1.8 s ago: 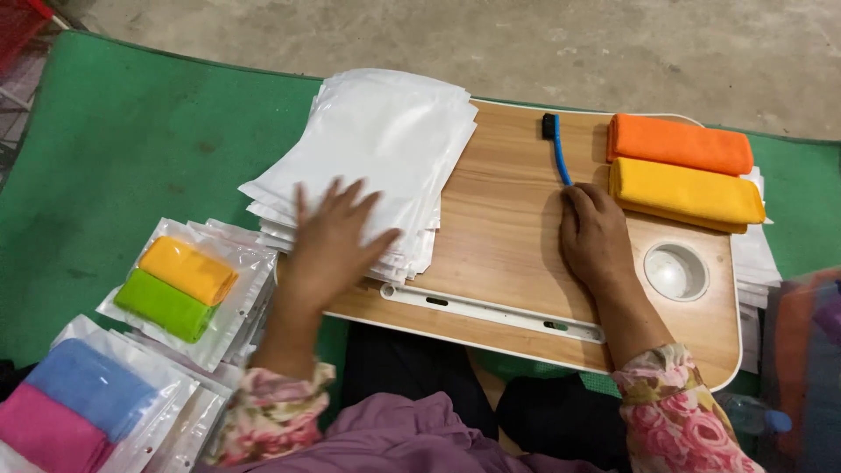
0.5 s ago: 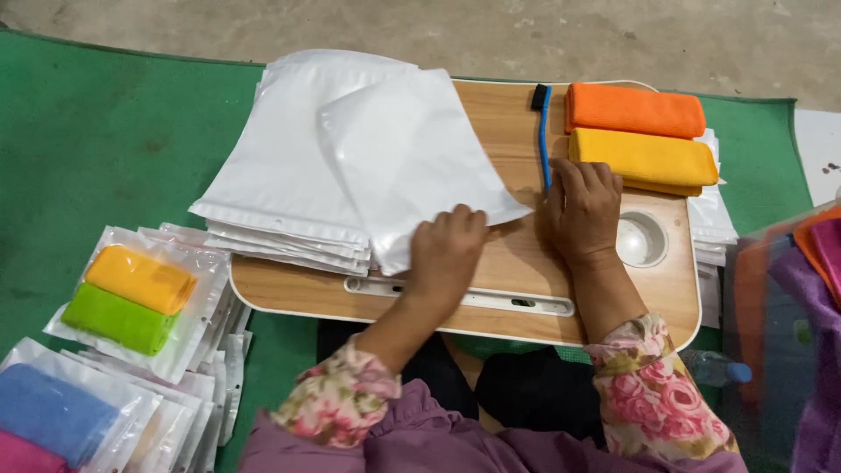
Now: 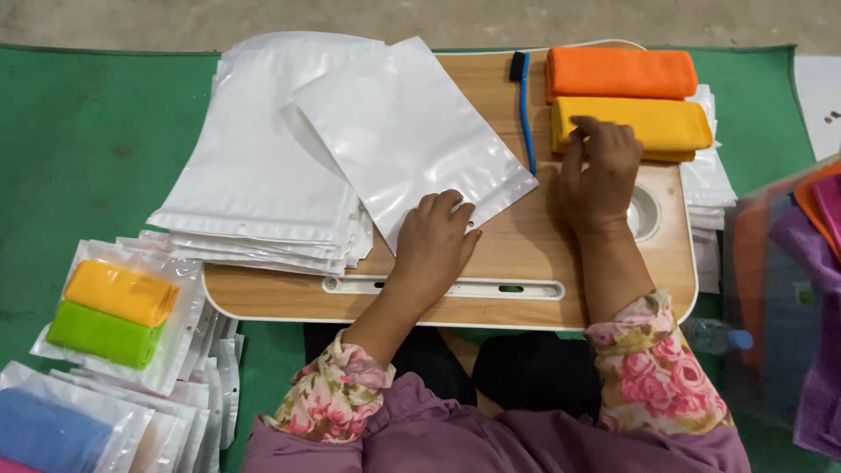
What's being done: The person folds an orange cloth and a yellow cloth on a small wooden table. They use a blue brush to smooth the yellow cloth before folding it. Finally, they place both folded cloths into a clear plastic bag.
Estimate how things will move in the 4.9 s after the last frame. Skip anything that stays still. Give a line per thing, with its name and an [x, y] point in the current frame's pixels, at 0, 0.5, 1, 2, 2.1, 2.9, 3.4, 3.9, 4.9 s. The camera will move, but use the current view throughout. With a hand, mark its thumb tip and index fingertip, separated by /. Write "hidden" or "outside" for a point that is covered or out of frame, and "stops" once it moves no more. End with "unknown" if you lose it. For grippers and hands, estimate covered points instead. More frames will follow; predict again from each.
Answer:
clear plastic bag with white back: [407, 142] [423, 144] [434, 148] [434, 148] [434, 148] [442, 148] [436, 144] [442, 143] [438, 149]
folded yellow cloth: [632, 126] [630, 124] [655, 130] [588, 236] [619, 235] [634, 240] [638, 238] [618, 261] [517, 312]
left hand: [473, 233]/[468, 210] [515, 226]/[516, 200] [555, 213]/[548, 175] [553, 222]/[543, 165] [541, 182]/[552, 149] [538, 215]/[536, 195] [455, 242]/[463, 227] [455, 237]/[457, 218] [467, 244]/[462, 227]
right hand: [577, 138]/[573, 123] [573, 156]/[578, 121] [627, 159]/[627, 131] [639, 215]/[628, 203] [669, 215]/[657, 202] [684, 223]/[676, 206] [686, 221]/[677, 199] [659, 236]/[649, 206] [497, 283]/[490, 252]

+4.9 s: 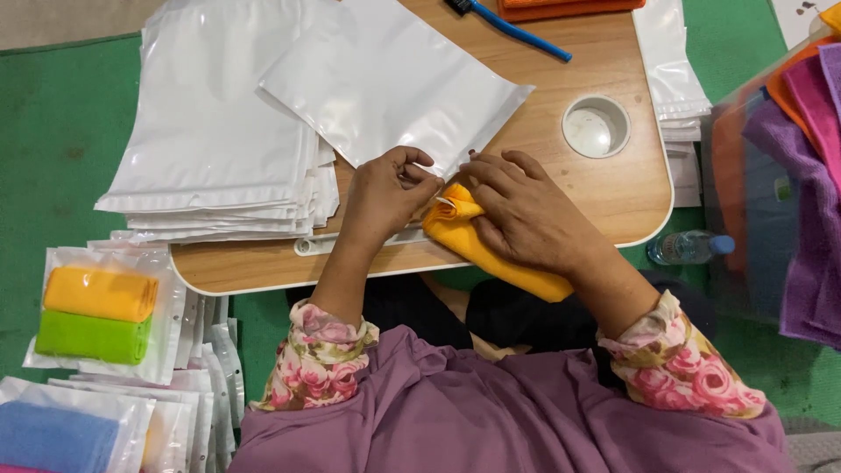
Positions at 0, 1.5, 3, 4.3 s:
clear plastic bag with white back: [392, 85] [429, 86] [420, 70] [450, 90]
folded yellow cloth: [497, 246] [509, 242] [488, 223] [460, 171]
left hand: [437, 183]/[429, 167] [438, 196]/[450, 154] [450, 198]/[470, 164] [461, 210]/[482, 180]
right hand: [473, 219]/[462, 188] [483, 205]/[477, 201] [493, 202]/[490, 168] [499, 225]/[472, 183]

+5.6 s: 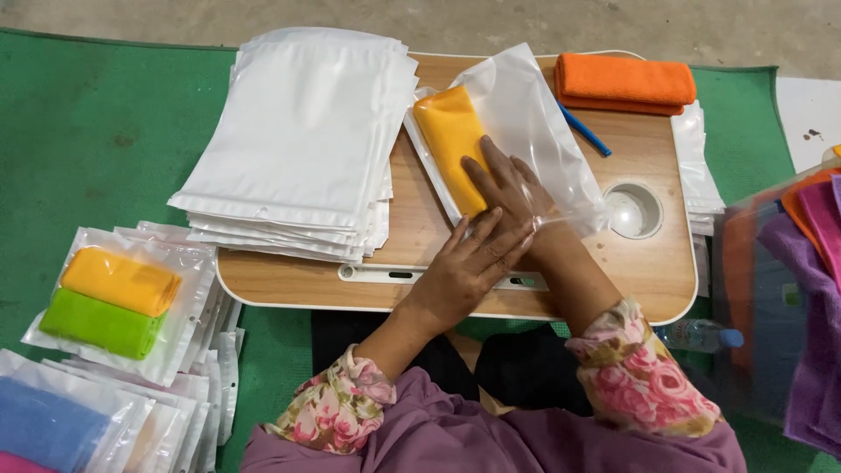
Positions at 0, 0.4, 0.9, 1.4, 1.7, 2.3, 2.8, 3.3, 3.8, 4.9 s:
clear plastic bag with white back: [506, 151] [525, 170] [531, 187] [529, 193] [528, 190] [513, 178] [508, 171] [502, 158] [520, 155] [504, 153]
folded yellow cloth: [457, 151] [478, 168] [483, 184] [486, 186] [479, 184] [466, 170] [469, 159] [463, 143] [478, 142] [478, 158]
folded orange cloth: [624, 83] [624, 83] [624, 83] [624, 83] [624, 83] [624, 83] [624, 83] [623, 84] [741, 77] [649, 269]
left hand: [513, 261]/[538, 239] [523, 288]/[549, 270] [445, 110]/[435, 115] [443, 107]/[439, 106] [508, 172]/[487, 134] [498, 192]/[477, 148] [536, 189]/[509, 140] [521, 174]/[499, 127] [542, 164]/[523, 112] [518, 253]/[532, 226]
right hand: [476, 223]/[463, 165] [488, 237]/[479, 186] [500, 253]/[481, 195] [505, 256]/[481, 197] [502, 251]/[481, 200] [498, 289]/[503, 218] [684, 138]/[690, 129] [670, 91]/[679, 115] [808, 75]/outside [677, 244]/[677, 209]

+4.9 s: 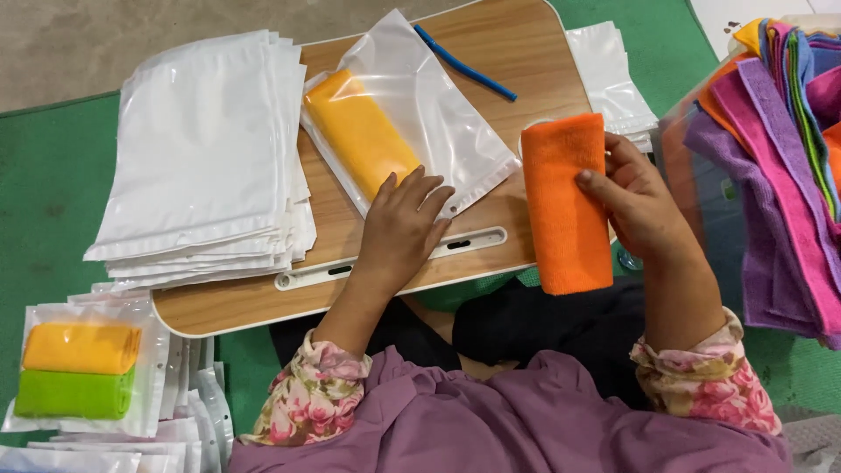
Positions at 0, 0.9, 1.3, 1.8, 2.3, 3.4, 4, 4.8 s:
clear plastic bag with white back: [401, 125] [404, 122] [411, 119] [412, 125] [417, 132] [414, 131] [407, 127] [404, 136]
folded orange cloth: [568, 202] [517, 250] [512, 241] [505, 217] [489, 195] [450, 150] [411, 106] [410, 104]
left hand: [444, 220]/[449, 189] [448, 212]/[452, 199] [447, 218]/[474, 191] [464, 226]/[490, 198] [469, 229]/[490, 204] [478, 230]/[489, 200] [469, 219]/[486, 196] [433, 189]/[393, 117]
right hand: [585, 171]/[580, 137] [514, 219]/[502, 203] [505, 209]/[512, 182] [512, 195]/[523, 186] [517, 198]/[533, 190] [487, 238]/[479, 217] [442, 202]/[440, 152] [503, 272]/[472, 245]

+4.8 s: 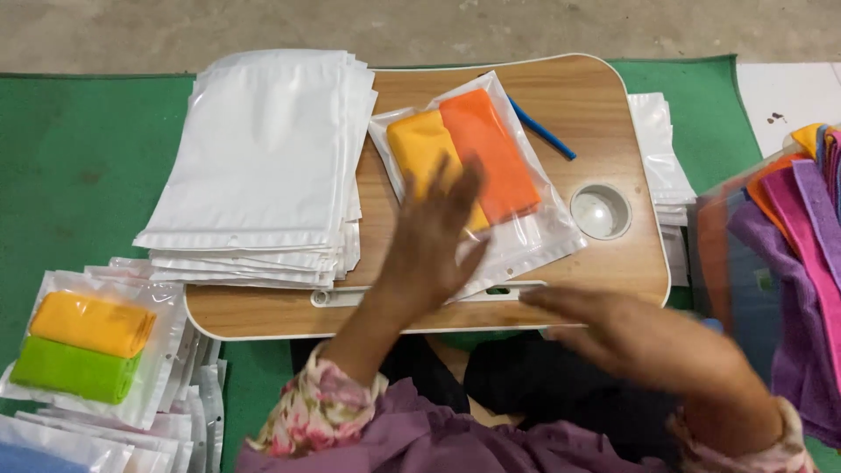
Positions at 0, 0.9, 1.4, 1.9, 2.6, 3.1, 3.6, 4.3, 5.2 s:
clear plastic bag with white back: [476, 184] [462, 177] [464, 184] [469, 185] [481, 191] [491, 182] [493, 173] [478, 177] [473, 163]
folded yellow cloth: [434, 168] [431, 181] [440, 184] [442, 187] [444, 187] [452, 179] [452, 175] [441, 175] [439, 153]
folded orange cloth: [489, 155] [474, 150] [482, 153] [487, 155] [498, 161] [514, 160] [522, 156] [507, 157] [497, 141]
blue brush: [532, 124] [532, 124] [532, 124] [532, 124] [562, 104] [554, 57] stops
left hand: [490, 237]/[474, 166] [450, 141]/[441, 108] [437, 139]/[425, 113] [440, 141]/[427, 112] [450, 137]/[438, 110] [423, 107]/[405, 78] [407, 81]/[409, 111] [394, 86]/[399, 101] [395, 108]/[386, 88]
right hand: [551, 335]/[519, 298] [460, 149]/[457, 118] [470, 149]/[470, 107] [477, 144]/[475, 114] [553, 110]/[554, 96] [545, 106]/[548, 78] [588, 59]/[549, 66] [557, 85]/[551, 87] [540, 114]/[549, 85]

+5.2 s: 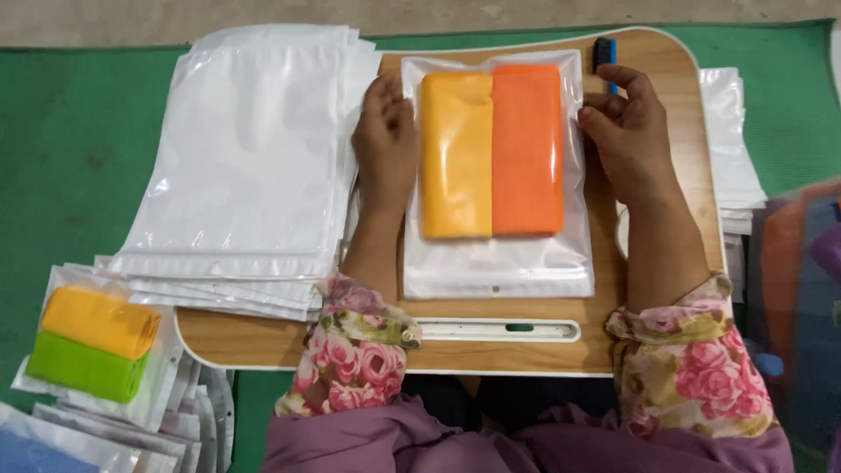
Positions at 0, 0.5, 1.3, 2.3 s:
clear plastic bag with white back: [495, 173] [492, 167] [492, 181] outside
folded yellow cloth: [456, 155] [453, 149] [455, 158] outside
folded orange cloth: [527, 150] [522, 143] [523, 157] outside
left hand: [403, 104]/[393, 78] [477, 146]/[459, 95] [429, 177]/[423, 143] outside
right hand: [585, 112]/[599, 74] [525, 139]/[530, 97] [583, 267]/[598, 207] [60, 409]/[33, 389]

